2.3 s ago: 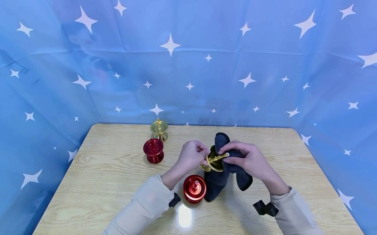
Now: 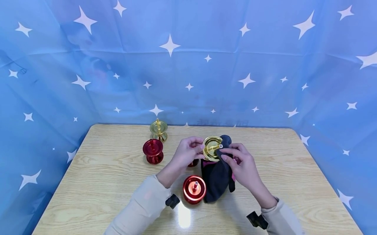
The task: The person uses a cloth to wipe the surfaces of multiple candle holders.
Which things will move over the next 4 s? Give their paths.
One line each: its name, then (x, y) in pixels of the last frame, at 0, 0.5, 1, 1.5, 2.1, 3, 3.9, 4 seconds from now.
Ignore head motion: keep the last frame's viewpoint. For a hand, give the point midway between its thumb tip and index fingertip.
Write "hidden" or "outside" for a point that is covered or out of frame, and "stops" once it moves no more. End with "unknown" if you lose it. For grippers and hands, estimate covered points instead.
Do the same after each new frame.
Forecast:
gold candle holder: (212, 149) (213, 149) (213, 147) (215, 156) (207, 146) (214, 160) (207, 149) (208, 149)
left hand: (210, 145) (214, 143) (213, 144) (215, 150) (206, 141) (216, 153) (207, 144) (209, 146)
right hand: (226, 154) (230, 146) (226, 151) (227, 150) (224, 152) stops

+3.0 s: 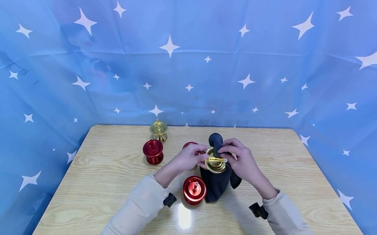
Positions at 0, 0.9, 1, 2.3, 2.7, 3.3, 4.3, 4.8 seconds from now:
gold candle holder: (214, 161) (207, 150) (208, 149) (206, 155) (206, 147) (211, 145) stops
left hand: (216, 154) (207, 145) (209, 146) (204, 145) (203, 139) (211, 144) (212, 147) (214, 151)

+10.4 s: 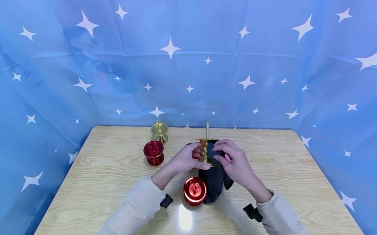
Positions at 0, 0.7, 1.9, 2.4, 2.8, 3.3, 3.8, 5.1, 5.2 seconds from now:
gold candle holder: (205, 150) (207, 152) (189, 125) (187, 129) (186, 132) (188, 136) (193, 131) stops
dark gray and pink cloth: (216, 172) (217, 174) (219, 176) (221, 178) stops
left hand: (211, 154) (206, 140) (187, 124) (185, 127) (185, 131) (188, 137) (192, 135) (186, 128) (183, 125)
right hand: (219, 154) (225, 155) (230, 156) (229, 159) (229, 160) stops

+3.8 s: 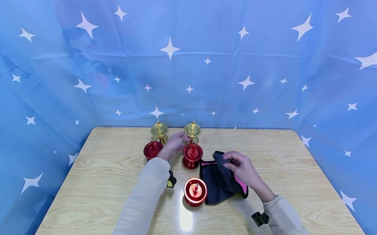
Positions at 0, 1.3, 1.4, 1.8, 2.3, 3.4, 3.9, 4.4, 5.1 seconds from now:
dark gray and pink cloth: (223, 178) (223, 179) (223, 179) (224, 179) (224, 179) (221, 164) (214, 169) (215, 173) (214, 174)
red candle holder: (153, 151) (153, 151) (153, 151) (153, 151) (153, 151) (182, 153) (201, 155) (203, 157) (204, 159)
left hand: (192, 135) (186, 129) (183, 126) (160, 125) (150, 144) (180, 146) (198, 149) (202, 152) (205, 152)
right hand: (228, 163) (229, 162) (229, 162) (230, 162) (231, 163) (237, 144) (219, 153) (213, 154) (214, 155)

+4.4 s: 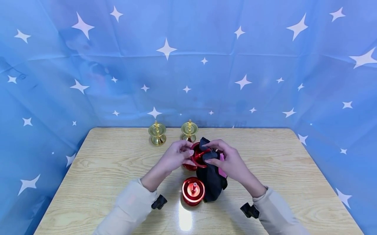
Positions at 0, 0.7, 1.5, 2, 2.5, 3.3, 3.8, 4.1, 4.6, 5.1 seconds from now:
red candle holder: (197, 156) (199, 157) (200, 157) (199, 161) (200, 164) (200, 157) (199, 154) (201, 159) (206, 164) (202, 160)
left hand: (200, 151) (202, 151) (198, 152) (202, 153) (203, 156) (200, 153) (199, 151) (203, 154) (206, 157) (204, 154)
right hand: (210, 154) (211, 154) (223, 147) (211, 160) (213, 161) (222, 154) (216, 164) (218, 164) (219, 157) (218, 161)

